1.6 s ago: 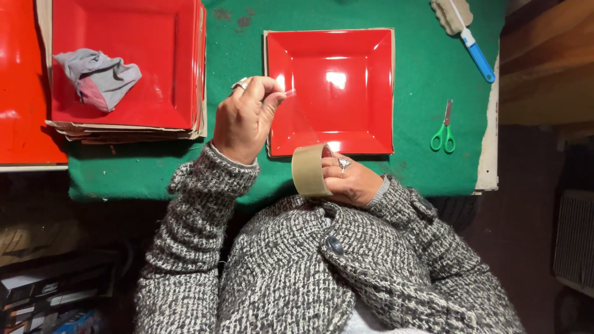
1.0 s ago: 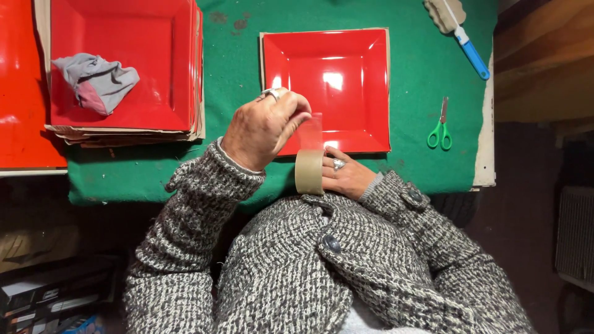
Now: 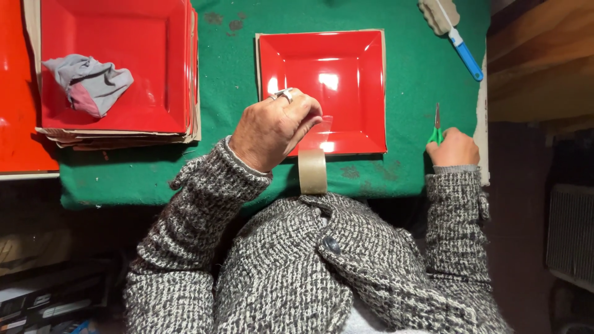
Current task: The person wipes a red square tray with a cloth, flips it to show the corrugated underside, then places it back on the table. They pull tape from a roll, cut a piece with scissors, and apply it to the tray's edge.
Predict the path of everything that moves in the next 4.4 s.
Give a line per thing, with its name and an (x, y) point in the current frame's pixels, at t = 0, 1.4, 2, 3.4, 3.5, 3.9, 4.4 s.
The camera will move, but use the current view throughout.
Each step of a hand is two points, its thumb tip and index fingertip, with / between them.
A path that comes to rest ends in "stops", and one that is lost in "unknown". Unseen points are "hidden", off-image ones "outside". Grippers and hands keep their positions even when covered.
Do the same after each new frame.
roll of clear packing tape: (313, 171) (304, 170) (309, 170) (309, 168) (309, 169) (287, 108) (220, 135)
green-handled scissors: (436, 131) (385, 134) hidden (406, 134) stops
strip of clear tape: (317, 133) (291, 125) (293, 125) (240, 104) (241, 102) (223, 109) (196, 118)
left hand: (320, 119)/(311, 111) (276, 108)/(272, 106) (275, 109)/(271, 106) (218, 96)/(215, 98) (217, 96)/(214, 98) (193, 98)/(191, 96) (175, 103)/(167, 101)
right hand: (434, 142)/(445, 139) (374, 155)/(392, 126) (371, 146)/(370, 131) (318, 163)/(312, 134) (320, 158)/(312, 133) (309, 92)/(307, 60) (244, 112)/(234, 80)

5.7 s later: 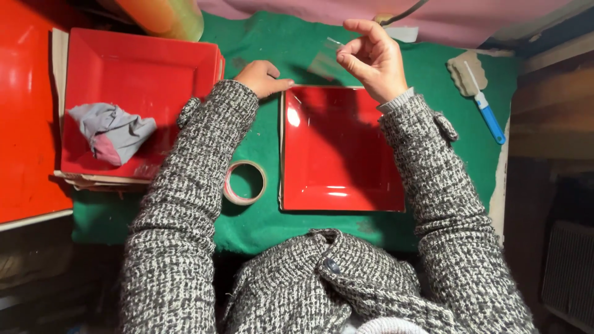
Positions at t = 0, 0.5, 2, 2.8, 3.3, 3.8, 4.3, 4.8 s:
strip of clear tape: (328, 58) (311, 54) (304, 62) (300, 62) (300, 66) (297, 86) (300, 96) (303, 94)
left hand: (290, 84)/(274, 74) (296, 93)/(291, 88) (293, 94)/(292, 87) (292, 91)/(283, 75) (295, 90)/(297, 76) (296, 92)/(298, 84) (297, 93)/(299, 87) (304, 87)/(298, 86)
right hand: (340, 56)/(347, 25) (322, 49)/(320, 42) (308, 53)/(310, 53) (311, 57)/(303, 60) (312, 60)/(309, 67) (308, 91)/(306, 89) (309, 112)/(305, 105) (310, 119)/(300, 105)

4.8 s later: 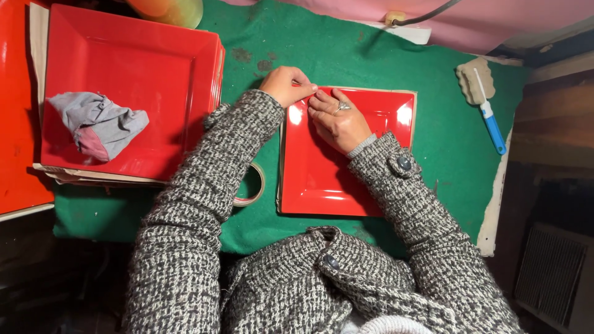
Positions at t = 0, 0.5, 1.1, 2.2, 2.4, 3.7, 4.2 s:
roll of clear packing tape: (245, 184) (245, 184) (245, 184) (336, 189) (342, 193) (332, 204) (335, 208)
left hand: (314, 90)/(307, 87) (308, 109)/(302, 81) (283, 129)/(270, 88) (305, 202)/(306, 193) (311, 212)/(312, 199) (309, 211)/(324, 168) (311, 216)/(330, 174)
right hand: (319, 125)/(310, 109) (318, 147)/(308, 125) (344, 171)/(333, 159) (336, 217)/(340, 155) (333, 218)/(344, 157) (339, 214)/(334, 204) (341, 215)/(336, 209)

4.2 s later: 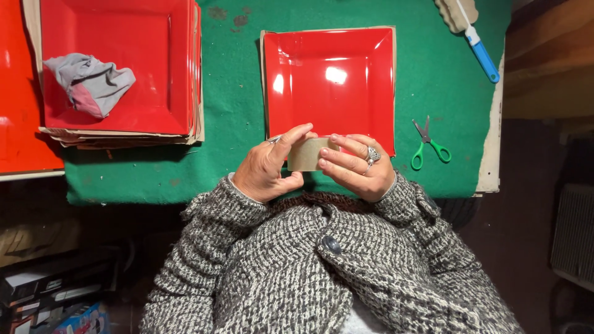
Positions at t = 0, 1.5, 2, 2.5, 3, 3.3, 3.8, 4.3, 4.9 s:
roll of clear packing tape: (311, 154) (323, 157) (325, 158) (328, 162) (333, 158) (334, 150) (321, 149) (299, 134) (301, 133)
left hand: (298, 172)/(310, 123) (302, 153)/(305, 158) (297, 153)/(308, 156) (300, 161)/(304, 163) (307, 165)/(313, 161) (306, 166)/(315, 154) (326, 184)/(311, 119) (310, 162)/(284, 109) (306, 165)/(289, 111)
right hand: (330, 170)/(323, 162) (338, 172)/(336, 125) (349, 166)/(338, 125) (350, 164)/(334, 128) (358, 148)/(334, 121) (363, 130)/(334, 117) (342, 132)/(326, 120) (318, 158)/(326, 134) (315, 161)/(328, 156)

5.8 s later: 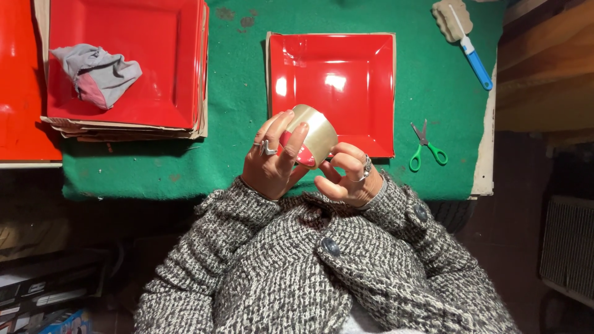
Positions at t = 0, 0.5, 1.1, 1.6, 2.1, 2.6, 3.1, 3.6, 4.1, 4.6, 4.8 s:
right hand: (328, 160)/(316, 180) (325, 178)/(320, 184) (323, 159)/(322, 179) (324, 164)/(325, 185) (321, 164)/(326, 169) (321, 165)/(333, 175) (320, 162)/(325, 165) (319, 166)/(326, 182) (319, 171)/(319, 181) (322, 170)/(318, 175) (322, 171)/(319, 174)

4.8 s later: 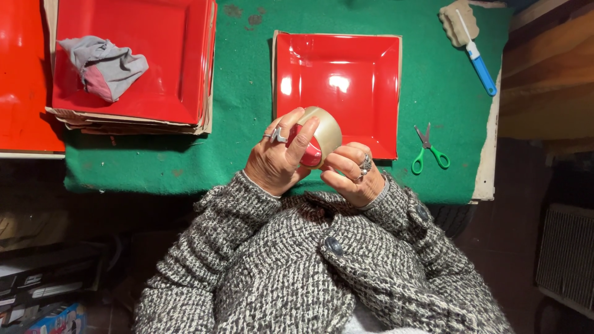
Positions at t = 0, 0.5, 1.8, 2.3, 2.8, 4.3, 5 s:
roll of clear packing tape: (315, 137) (315, 135) (314, 137) (314, 139) (313, 137) (304, 144) (303, 147)
left hand: (308, 163)/(317, 118) (314, 166)/(311, 116) (314, 164)/(312, 120) (310, 158)/(314, 122) (315, 165)/(308, 118) (312, 169)/(294, 139) (312, 176)/(307, 150)
right hand: (326, 170)/(324, 173) (324, 166)/(330, 179) (325, 171)/(330, 179) (324, 170)/(323, 179) (324, 166)/(327, 177) (337, 163)/(336, 154) (337, 163)/(338, 153)

